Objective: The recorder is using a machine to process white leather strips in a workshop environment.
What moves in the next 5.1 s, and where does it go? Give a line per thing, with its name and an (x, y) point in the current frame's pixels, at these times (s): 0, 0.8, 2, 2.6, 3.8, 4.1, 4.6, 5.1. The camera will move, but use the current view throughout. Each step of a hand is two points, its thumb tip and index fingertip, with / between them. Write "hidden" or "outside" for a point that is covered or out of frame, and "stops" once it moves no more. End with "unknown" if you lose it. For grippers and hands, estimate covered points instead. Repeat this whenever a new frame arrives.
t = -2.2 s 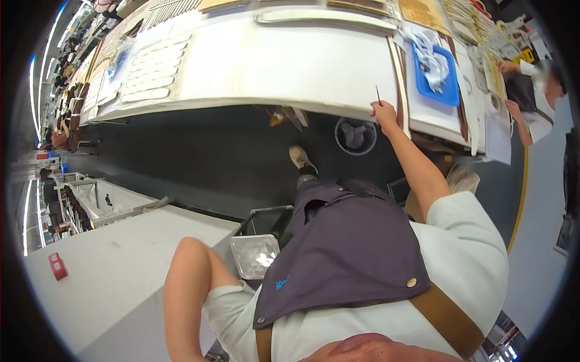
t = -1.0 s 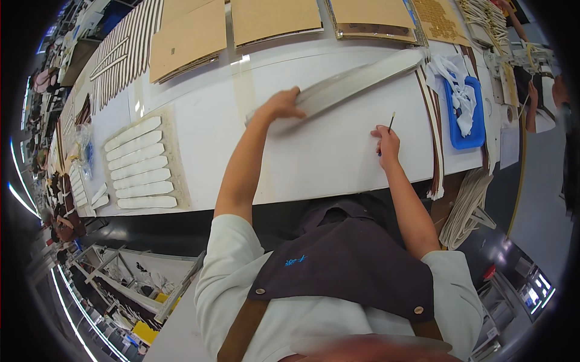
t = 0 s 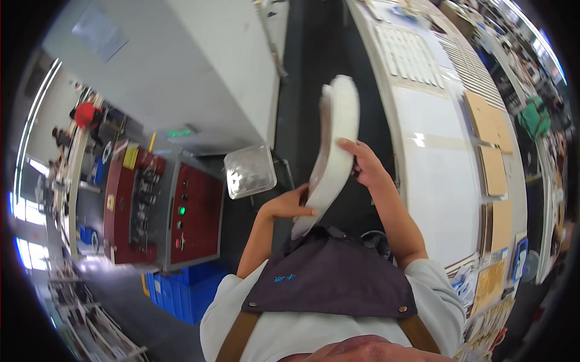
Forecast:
stack of white leather strips: (335, 156) (131, 242) (136, 178) (135, 177) (131, 167) (123, 170) stops
thin blue-handled tool: hidden (158, 225) (145, 165) (145, 162) (131, 182) (128, 155) (133, 197) (142, 236)
white leather strip with brown back: hidden hidden hidden hidden (128, 214) (149, 268) (133, 261) (147, 256)
white leather strip with brown back: hidden hidden hidden hidden (127, 240) (137, 279) (133, 264) (148, 258)
left hand: (314, 215)/(314, 186) (112, 241)/(115, 226) (112, 172)/(113, 183) (108, 167)/(111, 173) (117, 250)/(116, 249) (116, 305)/(111, 299) (136, 269)/(131, 269) (152, 265)/(148, 266)
right hand: (342, 143)/(337, 149) (167, 245)/(158, 229) (145, 179)/(149, 168) (140, 174)/(144, 166) (128, 194)/(133, 192) (128, 171)/(132, 171) (142, 202)/(148, 206) (148, 252)/(147, 248)

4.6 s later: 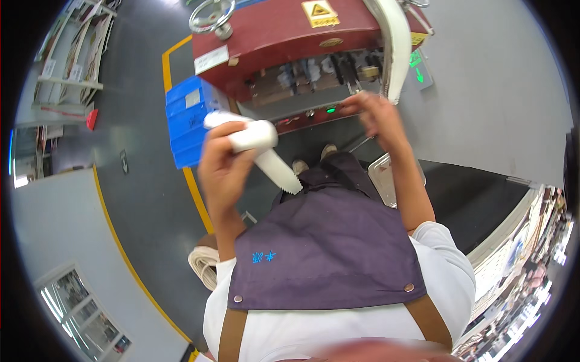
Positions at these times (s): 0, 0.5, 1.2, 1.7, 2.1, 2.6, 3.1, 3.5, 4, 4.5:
thin blue-handled tool: (375, 76) (301, 104) (302, 106) (304, 118) (454, 137) (386, 107) (330, 90) (325, 90) (325, 86) (328, 81)
white leather strip with brown back: (261, 136) (271, 132) (283, 142) (289, 150) (364, 164) (393, 153) (317, 116) (315, 112) (316, 108) (321, 106)
white leather strip with brown back: (254, 138) (270, 135) (283, 146) (287, 149) (228, 164) (188, 181) (291, 129) (291, 125) (293, 123) (296, 120)
left hand: (250, 152)/(241, 141) (267, 156)/(259, 146) (265, 120)/(301, 123) (275, 121)/(291, 119) (151, 182)/(154, 175) (172, 168)/(170, 162) (306, 103)/(304, 111) (305, 103)/(304, 109) (305, 101)/(305, 106) (307, 98)/(307, 105)
right hand: (366, 92)/(357, 97) (283, 133)/(278, 112) (292, 119)/(286, 111) (296, 137)/(289, 130) (443, 152)/(436, 157) (404, 135)/(404, 136) (318, 100)/(321, 109) (316, 101)/(319, 109) (318, 98)/(318, 106) (319, 91)/(317, 98)

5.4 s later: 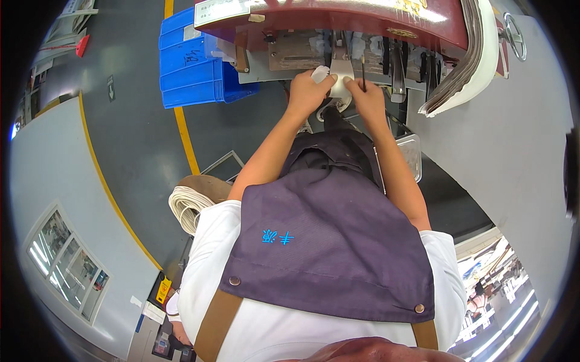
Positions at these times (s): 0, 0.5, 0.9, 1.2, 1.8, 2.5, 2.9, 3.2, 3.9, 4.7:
thin blue-handled tool: (363, 71) (366, 69) (363, 67) (364, 63) (350, 50) (346, 50) (334, 92) (354, 90) (349, 88) (356, 57)
white leather strip with brown back: (341, 83) (341, 83) (342, 82) (340, 84) (339, 76) (336, 75) (340, 66) (340, 66) (340, 66) hidden
white leather strip with brown back: (320, 75) (322, 73) (327, 73) (326, 70) (318, 69) (319, 76) (319, 96) (338, 103) (334, 105) (337, 88)
left hand: (334, 79)/(329, 83) (336, 79)/(328, 79) (342, 74)/(331, 76) (341, 69)/(331, 73) (332, 72)/(329, 75) (331, 80)/(330, 79) (322, 82)/(331, 83) (335, 99)/(342, 100) (324, 86)/(327, 94) (337, 70)/(332, 79)
right hand: (347, 79)/(349, 91) (349, 73)/(348, 86) (347, 71)/(349, 85) (347, 67)/(348, 81) (355, 61)/(354, 56) (350, 61)/(353, 57) (325, 106)/(330, 96) (344, 106)/(343, 109) (341, 102)/(341, 110) (347, 65)/(351, 75)

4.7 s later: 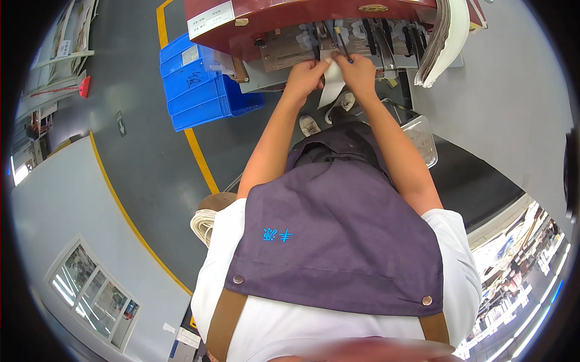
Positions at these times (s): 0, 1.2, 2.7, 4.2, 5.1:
thin blue-handled tool: (343, 47) (342, 42) (467, 60) (391, 94) (355, 55)
white leather strip with brown back: (333, 80) (335, 65) (336, 66) hidden hidden
white leather strip with brown back: hidden hidden hidden (352, 14) (337, 79)
left hand: (328, 62)/(326, 72) (330, 58)/(324, 67) (342, 71)/(331, 68) (365, 16)/(374, 15) (321, 62)/(326, 70)
right hand: (336, 56)/(343, 65) (346, 51)/(347, 39) (450, 56)/(460, 55) (384, 101)/(384, 83) (341, 68)/(343, 79)

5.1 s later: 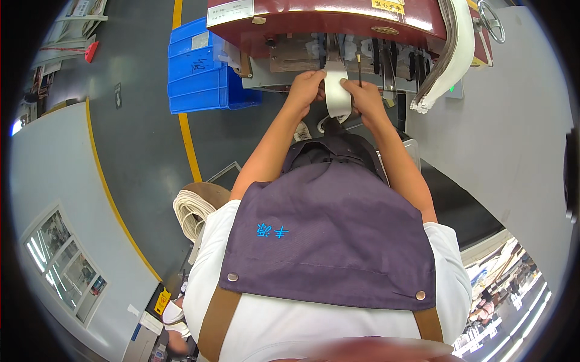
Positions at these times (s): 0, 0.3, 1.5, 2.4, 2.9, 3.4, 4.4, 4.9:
thin blue-handled tool: (360, 71) (355, 61) (359, 66) (457, 90) (522, 51) (490, 50) (390, 67) (368, 93)
white leather strip with brown back: (337, 91) (336, 82) (334, 81) (337, 77) hidden hidden hidden hidden
white leather strip with brown back: hidden hidden hidden hidden (489, 74) (510, 40) (341, 99) (320, 121)
white serrated leather strips: hidden hidden hidden hidden (487, 69) (506, 37) (332, 96) (315, 108)
left hand: (325, 72)/(329, 80) (330, 76)/(328, 82) (333, 71)/(324, 75) (434, 81)/(431, 71) (450, 55)/(447, 74) outside (336, 119)/(347, 107) (310, 91)/(343, 104)
right hand: (344, 81)/(343, 91) (341, 67)/(345, 78) (358, 75)/(357, 68) (447, 86)/(453, 83) (498, 42)/(488, 37) unknown

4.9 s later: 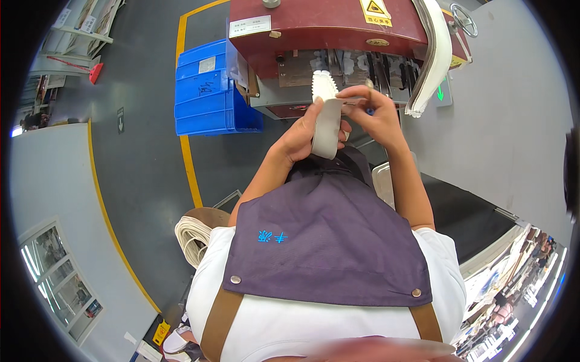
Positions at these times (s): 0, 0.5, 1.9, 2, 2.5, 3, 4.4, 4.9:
thin blue-handled tool: (370, 94) (421, 122) (347, 78) (346, 73) (345, 83) (346, 77) (324, 82) (320, 106)
white leather strip with brown back: (329, 125) (336, 149) (335, 105) (335, 100) (334, 104) (333, 100) (327, 104) (336, 89)
white serrated leather strips: (324, 113) (258, 117) (313, 92) (316, 91) (318, 86) (319, 80) (308, 113) (307, 121)
left hand: (318, 97)/(347, 110) (230, 108)/(235, 97) (328, 90)/(327, 95) (330, 94)/(327, 97) (330, 91)/(326, 95) (329, 85)/(326, 90) (317, 115)/(324, 114) (301, 109)/(326, 118)
right hand: (347, 108)/(344, 101) (406, 143)/(405, 140) (337, 83)/(339, 94) (335, 81)/(341, 93) (335, 85)/(336, 97) (338, 84)/(341, 95) (328, 94)/(326, 85) (315, 127)/(313, 125)

